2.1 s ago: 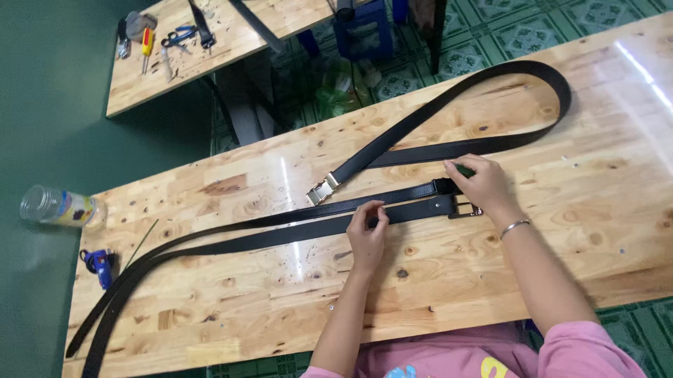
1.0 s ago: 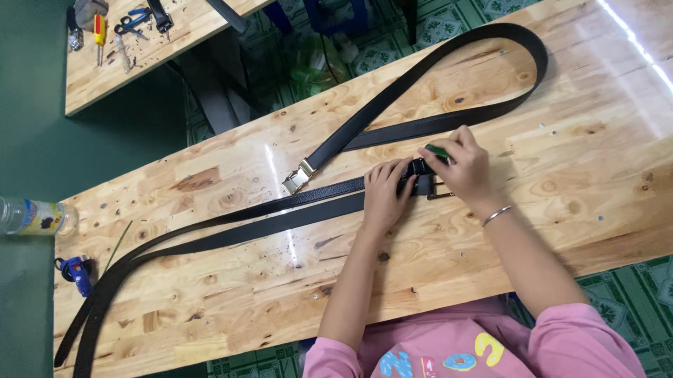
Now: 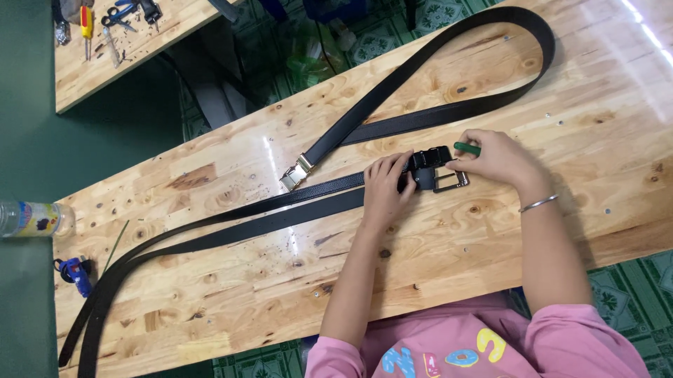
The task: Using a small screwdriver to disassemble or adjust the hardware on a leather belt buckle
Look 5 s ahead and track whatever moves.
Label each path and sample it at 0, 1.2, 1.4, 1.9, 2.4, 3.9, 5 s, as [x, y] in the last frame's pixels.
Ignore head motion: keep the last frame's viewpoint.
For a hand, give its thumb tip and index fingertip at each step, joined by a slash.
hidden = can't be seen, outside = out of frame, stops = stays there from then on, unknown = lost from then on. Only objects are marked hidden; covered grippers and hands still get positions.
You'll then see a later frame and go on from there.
green-handled screwdriver: [466, 149] [455, 126] [453, 128] [457, 135] [441, 133] [477, 123] [416, 145]
black belt with gold buckle: [527, 18] [527, 18] [527, 18] [527, 18] [527, 18] [527, 18] [495, 27]
left hand: [408, 177]/[412, 152] [410, 170]/[415, 156] [410, 171]/[415, 157] [410, 169]/[413, 155] [410, 168]/[413, 157] [405, 174]/[426, 152] [325, 160]/[302, 153]
right hand: [450, 170]/[457, 157] [464, 110]/[451, 115] [462, 111]/[451, 119] [464, 127]/[464, 121] [435, 136]/[435, 116] [460, 115]/[477, 131] [415, 148]/[410, 139]

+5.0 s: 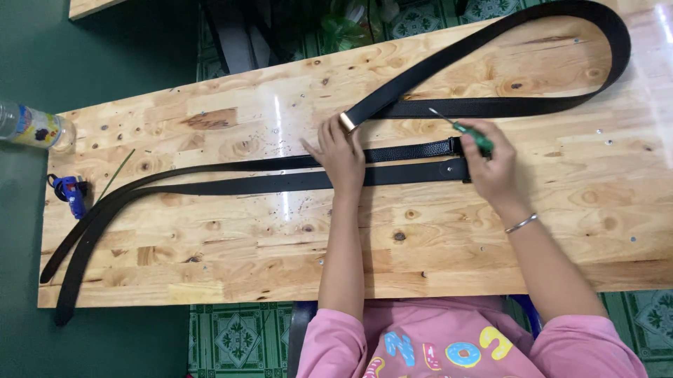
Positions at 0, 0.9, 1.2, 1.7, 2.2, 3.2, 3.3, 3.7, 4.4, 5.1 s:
green-handled screwdriver: [466, 130] [430, 155] [429, 154] [431, 153] [434, 154] [446, 161] [447, 161] [473, 154] [473, 146] [474, 145]
black belt with gold buckle: [602, 16] [609, 11] [609, 9] [611, 10] [616, 10] [621, 9] stops
left hand: [358, 128]/[336, 115] [394, 131]/[370, 111] [391, 132]/[370, 110] [395, 135]/[373, 111] [410, 139]/[396, 117] [423, 147]/[409, 122] [423, 147]/[408, 123] [406, 137]/[399, 122] [401, 134]/[390, 120] [393, 136]/[379, 113]
right hand: [464, 133]/[460, 123] [427, 159]/[423, 150] [428, 160]/[423, 151] [432, 157]/[425, 148] [431, 157]/[431, 149] [439, 156]/[437, 154] [440, 156]/[437, 153] [462, 147]/[461, 145] [469, 139]/[469, 139] [468, 138]/[468, 138]

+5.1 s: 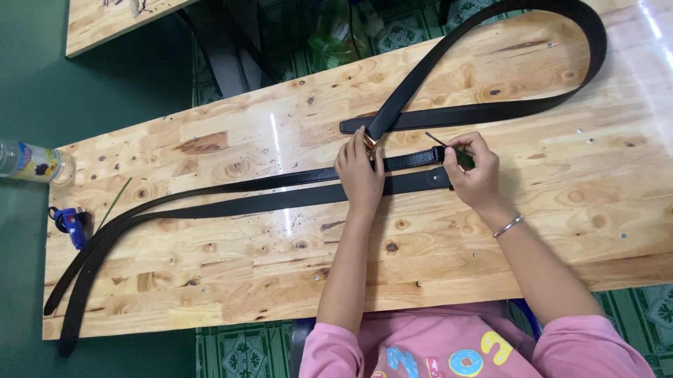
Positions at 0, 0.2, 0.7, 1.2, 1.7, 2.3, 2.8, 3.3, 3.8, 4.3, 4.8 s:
green-handled screwdriver: [456, 153] [454, 155] [485, 132] [490, 120] [497, 120] [507, 112] [505, 116] [508, 114] [502, 117] [499, 115] [492, 118]
black belt with gold buckle: [580, 13] [582, 14] [580, 19] [591, 21] [586, 31] [589, 31] [583, 33] [558, 34] [535, 41] stops
left hand: [379, 149]/[363, 128] [369, 157]/[358, 129] [358, 141]/[345, 119] [351, 126]/[353, 111] [333, 124]/[333, 99] [357, 135]/[360, 127] [346, 138]/[349, 130] [317, 144]/[314, 137] [286, 139]/[282, 132] [300, 139]/[274, 116] [304, 137]/[298, 120]
right hand: [449, 147]/[449, 147] [447, 147]/[448, 147] [482, 124]/[482, 121] [480, 123]/[494, 92] [490, 124]/[491, 113] [496, 117]/[497, 107] [495, 118]/[495, 108] [495, 118]/[507, 95] [480, 123]/[488, 105] [483, 119]/[488, 110] [479, 122]/[485, 116]

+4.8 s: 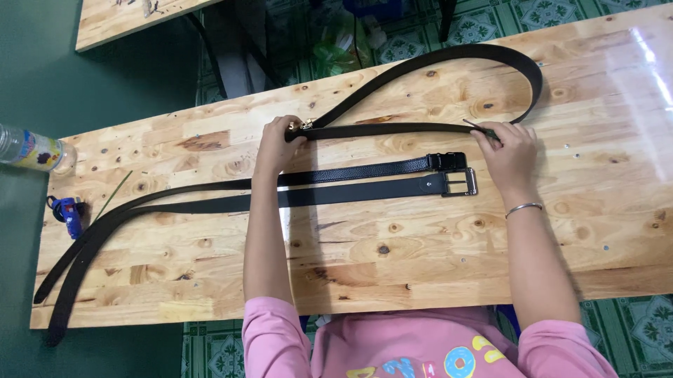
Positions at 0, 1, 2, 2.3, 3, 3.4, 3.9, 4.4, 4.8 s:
green-handled screwdriver: [485, 130] [490, 129] [488, 130] [488, 130] [487, 130] [485, 130] [497, 132] [506, 125] [499, 125]
left hand: [304, 140]/[300, 123] [294, 141]/[297, 127] [320, 136]/[322, 123] [319, 142]/[320, 127] [313, 142]/[318, 129] [313, 143]/[313, 124] [312, 142]/[312, 121] [333, 149]/[325, 106] [417, 190]/[412, 161]
right hand: [473, 133]/[478, 128] [474, 133]/[484, 127] [473, 134]/[483, 126] [473, 133]/[481, 125] [472, 133]/[480, 124] [472, 133]/[480, 125] [490, 130]/[500, 124] [498, 117]/[508, 117] [492, 121]/[495, 115]

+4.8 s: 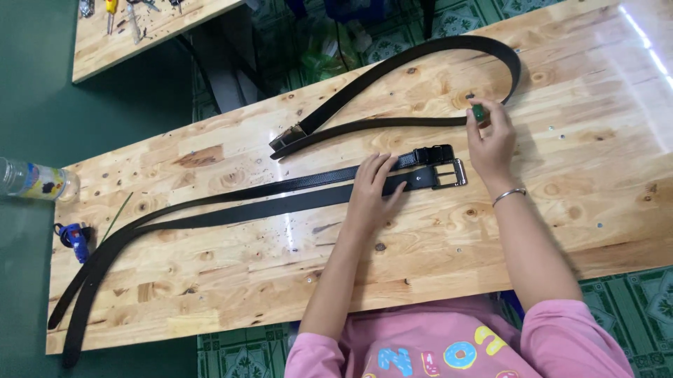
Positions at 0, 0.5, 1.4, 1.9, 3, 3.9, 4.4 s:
green-handled screwdriver: [478, 112] [481, 109] [486, 111] [488, 122] [451, 140] [449, 146] [447, 145]
left hand: [406, 183]/[397, 156] [388, 173]/[386, 155] [382, 172]/[385, 157] [378, 170]/[381, 157] [404, 183]/[407, 163] stops
right hand: [471, 109]/[473, 103] [478, 105]/[473, 105] [489, 105]/[481, 108] [492, 115]/[480, 119] [442, 136]/[441, 142] [437, 141]/[439, 145] [435, 140]/[439, 145]

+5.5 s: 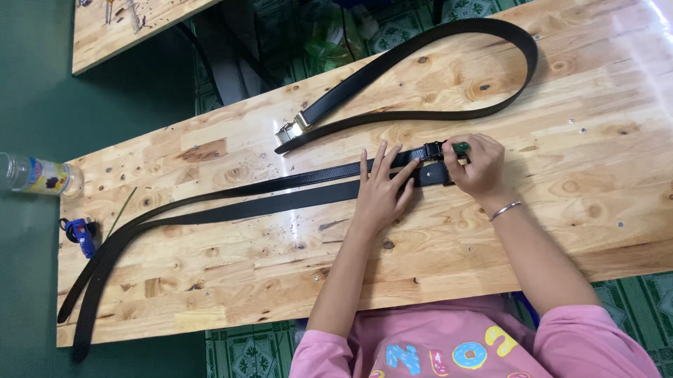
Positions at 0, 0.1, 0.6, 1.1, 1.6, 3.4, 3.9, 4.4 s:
green-handled screwdriver: [459, 148] [460, 147] [466, 143] [453, 150] [440, 158] [465, 140] stops
left hand: [412, 180]/[420, 161] [412, 180]/[420, 161] [412, 180]/[417, 161] [424, 187]/[416, 172] [425, 187]/[416, 171] [420, 261]/[432, 248] unknown
right hand: [447, 144]/[449, 147] [448, 142]/[451, 145] [454, 138]/[455, 143] [439, 147]/[442, 155] [430, 154]/[436, 159] [452, 138]/[453, 147] stops

